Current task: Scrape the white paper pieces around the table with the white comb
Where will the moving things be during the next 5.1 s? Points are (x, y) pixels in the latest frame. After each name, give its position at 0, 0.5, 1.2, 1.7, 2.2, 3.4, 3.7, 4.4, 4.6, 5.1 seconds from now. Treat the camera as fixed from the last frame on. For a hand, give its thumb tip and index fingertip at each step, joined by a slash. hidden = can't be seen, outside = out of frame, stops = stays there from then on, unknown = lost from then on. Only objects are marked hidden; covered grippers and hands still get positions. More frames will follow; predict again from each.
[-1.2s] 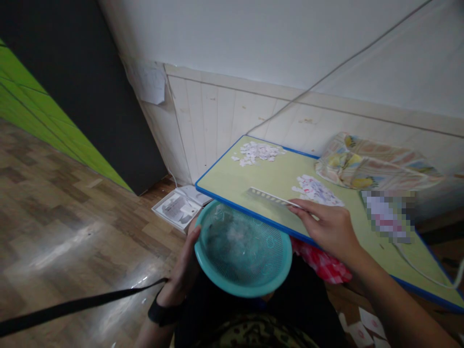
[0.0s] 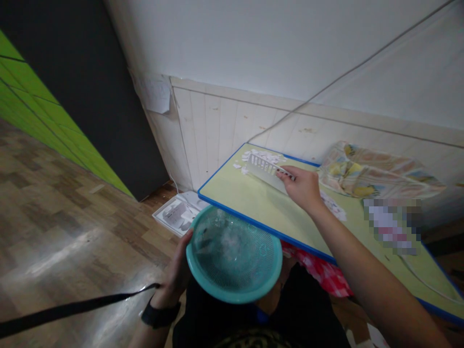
white slotted plastic comb: (267, 172) (272, 177) (261, 177) (266, 176) (263, 176) (267, 185) (261, 182) (275, 189) (281, 187) (314, 206)
teal plastic colander: (242, 257) (233, 256) (234, 256) stops
right hand: (281, 173)/(276, 170) (281, 177)/(277, 175) (273, 177)/(268, 176) (278, 177)/(272, 176) (275, 176)/(270, 174) (278, 183)/(274, 183) (275, 184)/(269, 183) (289, 189)/(283, 188) (294, 187)/(288, 185) (327, 207)/(326, 202)

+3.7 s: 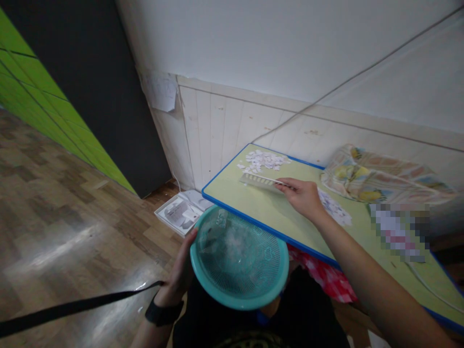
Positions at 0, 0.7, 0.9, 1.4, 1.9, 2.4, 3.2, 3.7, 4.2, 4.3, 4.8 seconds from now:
white slotted plastic comb: (266, 184) (280, 190) (286, 189) (320, 209) (284, 174) (281, 181) (277, 192) (282, 206) (281, 215) (279, 202) (285, 209)
left hand: (204, 225)/(211, 226) (203, 226)/(212, 217) (204, 226)/(212, 217) (206, 227)/(214, 231) (209, 224)/(215, 215) (206, 225)/(215, 218) (203, 224)/(212, 221) (204, 227)/(211, 222) (204, 226)/(213, 222) (204, 225)/(214, 219) (204, 225)/(213, 217)
right hand: (280, 186)/(274, 185) (294, 192)/(289, 190) (299, 189)/(293, 187) (334, 211)/(332, 206) (297, 174)/(293, 174) (292, 179)/(287, 179) (289, 193)/(282, 192) (297, 207)/(289, 207) (299, 218)/(288, 217) (295, 207)/(286, 207) (298, 207)/(292, 206)

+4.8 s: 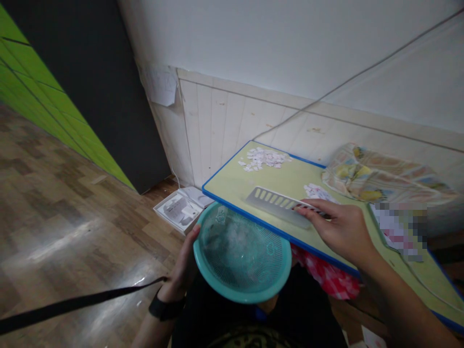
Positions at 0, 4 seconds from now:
teal plastic colander: (242, 251) (327, 153)
left hand: (204, 222)/(213, 214) (307, 144)/(310, 148)

